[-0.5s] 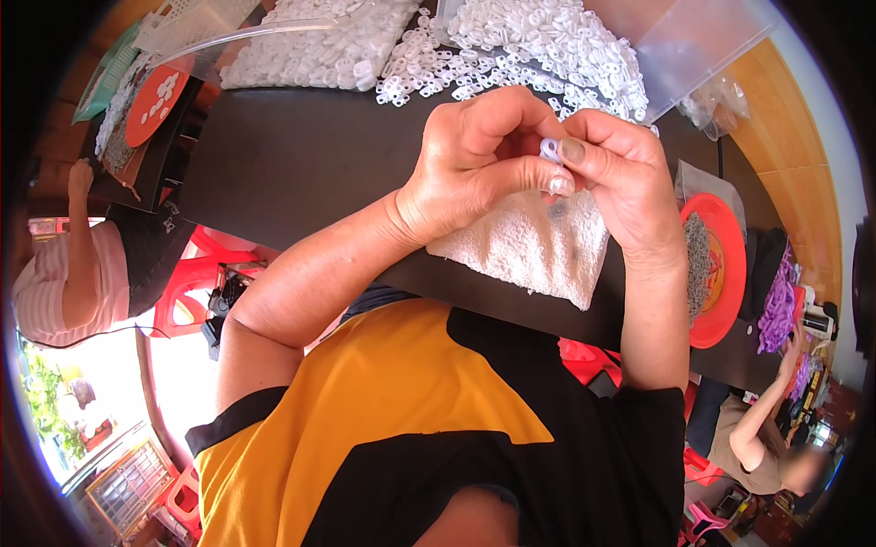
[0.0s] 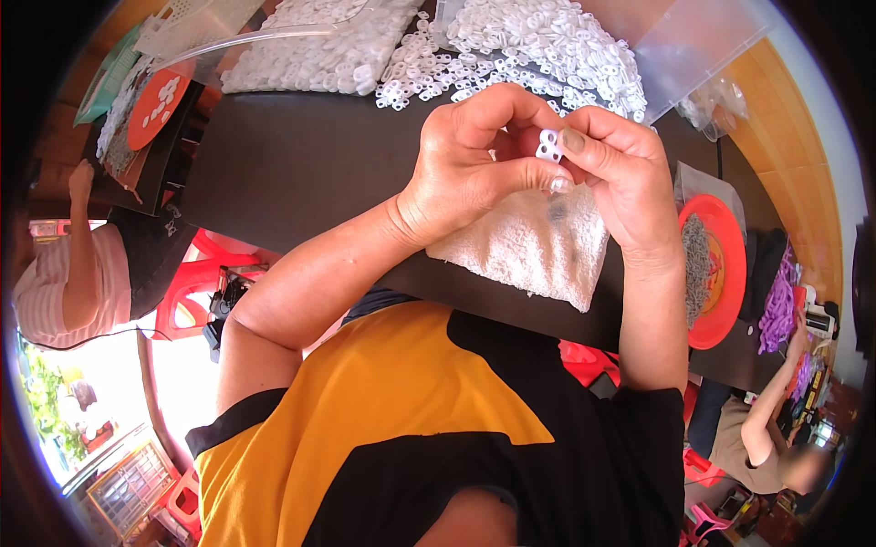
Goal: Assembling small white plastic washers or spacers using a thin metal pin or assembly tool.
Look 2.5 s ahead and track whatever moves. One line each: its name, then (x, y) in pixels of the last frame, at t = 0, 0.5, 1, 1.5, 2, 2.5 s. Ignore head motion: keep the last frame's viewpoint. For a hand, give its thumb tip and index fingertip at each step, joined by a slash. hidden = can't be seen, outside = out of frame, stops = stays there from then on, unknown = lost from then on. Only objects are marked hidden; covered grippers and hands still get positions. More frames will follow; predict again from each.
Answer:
left hand: (563, 178)/(551, 134) (561, 189)/(548, 148) (562, 188)/(549, 155) (557, 173)/(554, 135) outside (426, 49)/(423, 41)
right hand: (570, 131)/(553, 140) (563, 142)/(545, 154) (560, 143)/(540, 158) (568, 130)/(553, 140) (507, 340)/(486, 331) outside

